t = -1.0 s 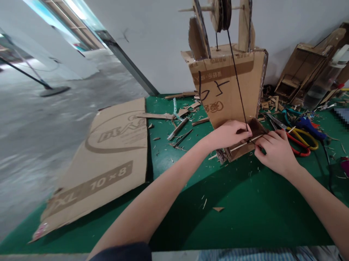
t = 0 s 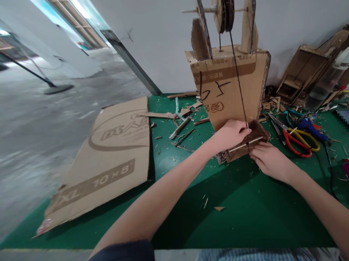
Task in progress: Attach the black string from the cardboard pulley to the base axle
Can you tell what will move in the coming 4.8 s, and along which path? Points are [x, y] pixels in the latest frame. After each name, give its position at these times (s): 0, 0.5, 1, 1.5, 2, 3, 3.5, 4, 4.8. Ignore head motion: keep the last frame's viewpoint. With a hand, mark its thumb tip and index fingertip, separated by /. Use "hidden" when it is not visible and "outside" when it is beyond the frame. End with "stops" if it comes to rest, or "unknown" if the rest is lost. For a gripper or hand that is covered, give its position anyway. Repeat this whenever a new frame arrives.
left hand: [251, 130]/[247, 138] [252, 131]/[247, 138] [245, 146]/[252, 145] [243, 138]/[252, 142] [252, 139]/[246, 145] [243, 146]/[255, 146] [246, 146]/[252, 148] [246, 142]/[250, 142] [250, 141]/[254, 135]
right hand: [254, 157]/[253, 162] [253, 156]/[253, 158] [256, 155]/[256, 156] [257, 153]/[256, 152] [258, 156]/[259, 160] [257, 149]/[257, 149] [251, 146]/[254, 149] [259, 149]/[259, 148] [255, 140]/[252, 143]

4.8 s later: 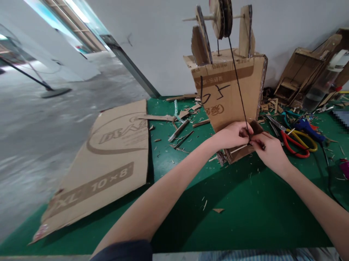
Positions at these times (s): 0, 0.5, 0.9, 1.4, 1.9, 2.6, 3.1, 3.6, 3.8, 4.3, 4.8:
left hand: [249, 143]/[253, 136] [246, 147]/[253, 145] [249, 144]/[250, 145] [255, 143]/[251, 147] [254, 145]/[258, 148] [251, 146]/[255, 144] [247, 148]/[252, 148] [251, 145]/[252, 149] [249, 147]/[253, 148] [246, 142]/[255, 144] [244, 147]/[249, 149]
right hand: [254, 141]/[251, 144] [253, 143]/[251, 145] [254, 144]/[253, 145] [253, 146]/[252, 147] [251, 143]/[255, 148] [265, 151]/[269, 160] [274, 184]/[263, 182] [275, 147]/[281, 150] [250, 153]/[256, 153] [253, 148]/[253, 149] [252, 154]/[247, 153]

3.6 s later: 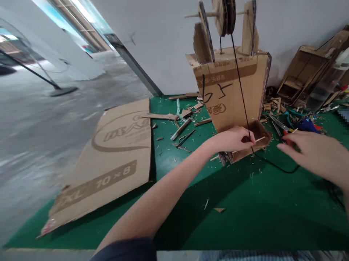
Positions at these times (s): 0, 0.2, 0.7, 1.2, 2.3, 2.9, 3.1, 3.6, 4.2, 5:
left hand: [252, 145]/[254, 149] [251, 147]/[254, 148] [247, 142]/[256, 144] [245, 146]/[251, 149] [245, 148]/[248, 152] [244, 146]/[245, 147] [244, 147]/[247, 143] [247, 141]/[250, 136] [255, 146]/[257, 122] [243, 146]/[244, 149]
right hand: [277, 148]/[284, 151] [252, 153]/[257, 153] [254, 148]/[255, 149] [254, 154]/[249, 153] [247, 150]/[253, 152] [250, 150]/[255, 151] [251, 149]/[252, 146] [248, 150]/[250, 149] [255, 136]/[251, 149] [245, 147]/[242, 148]

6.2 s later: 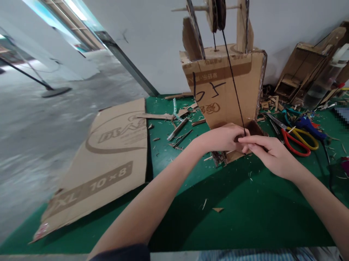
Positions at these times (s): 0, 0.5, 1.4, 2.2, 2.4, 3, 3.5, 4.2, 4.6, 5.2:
left hand: [243, 146]/[243, 149] [244, 144]/[240, 148] [242, 140]/[249, 145] [240, 139]/[243, 146] [242, 138]/[246, 143] [243, 138]/[244, 138] [243, 139]/[250, 144] [243, 140]/[247, 144] [237, 136]/[237, 138] [236, 137]/[240, 136]
right hand: [249, 145]/[237, 143] [257, 146]/[245, 137] [277, 131]/[272, 132] [253, 142]/[250, 144] [255, 140]/[250, 140] [253, 140]/[248, 139] [250, 140]/[251, 144] [249, 141]/[252, 143] [248, 141]/[249, 143] [249, 142]/[251, 145]

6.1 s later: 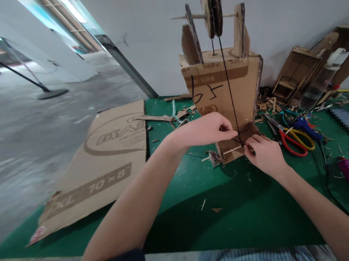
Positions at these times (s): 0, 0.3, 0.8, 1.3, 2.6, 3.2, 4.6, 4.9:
left hand: [237, 138]/[227, 145] [245, 140]/[240, 145] [246, 143]/[229, 148] [241, 125]/[219, 131] [257, 160]/[244, 162] [242, 122]/[239, 131] [248, 129]/[243, 135] [249, 146]/[247, 146]
right hand: [248, 146]/[249, 148] [249, 146]/[250, 148] [249, 146]/[249, 148] [249, 146]/[249, 149] [249, 149]/[245, 148] [255, 157]/[249, 157] [256, 157]/[253, 156] [263, 153]/[255, 150]

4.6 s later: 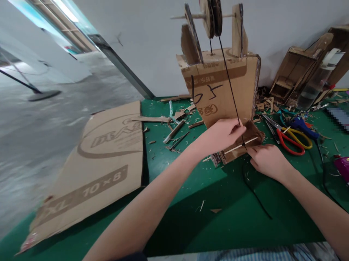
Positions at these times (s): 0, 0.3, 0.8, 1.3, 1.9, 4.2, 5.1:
black string: [236, 109] [238, 109] [237, 110] [236, 109] [236, 110] [234, 110] [231, 115]
left hand: [246, 129]/[242, 135] [247, 146]/[246, 146] [246, 150]/[245, 150] [241, 144]/[247, 148] [241, 147]/[248, 150] [240, 157]/[239, 163] [235, 162]/[240, 162]
right hand: [255, 157]/[251, 156] [261, 153]/[253, 150] [251, 147]/[253, 149] [252, 149]/[252, 150] [250, 145]/[254, 151] [244, 163]/[242, 161] [245, 169]/[243, 165]

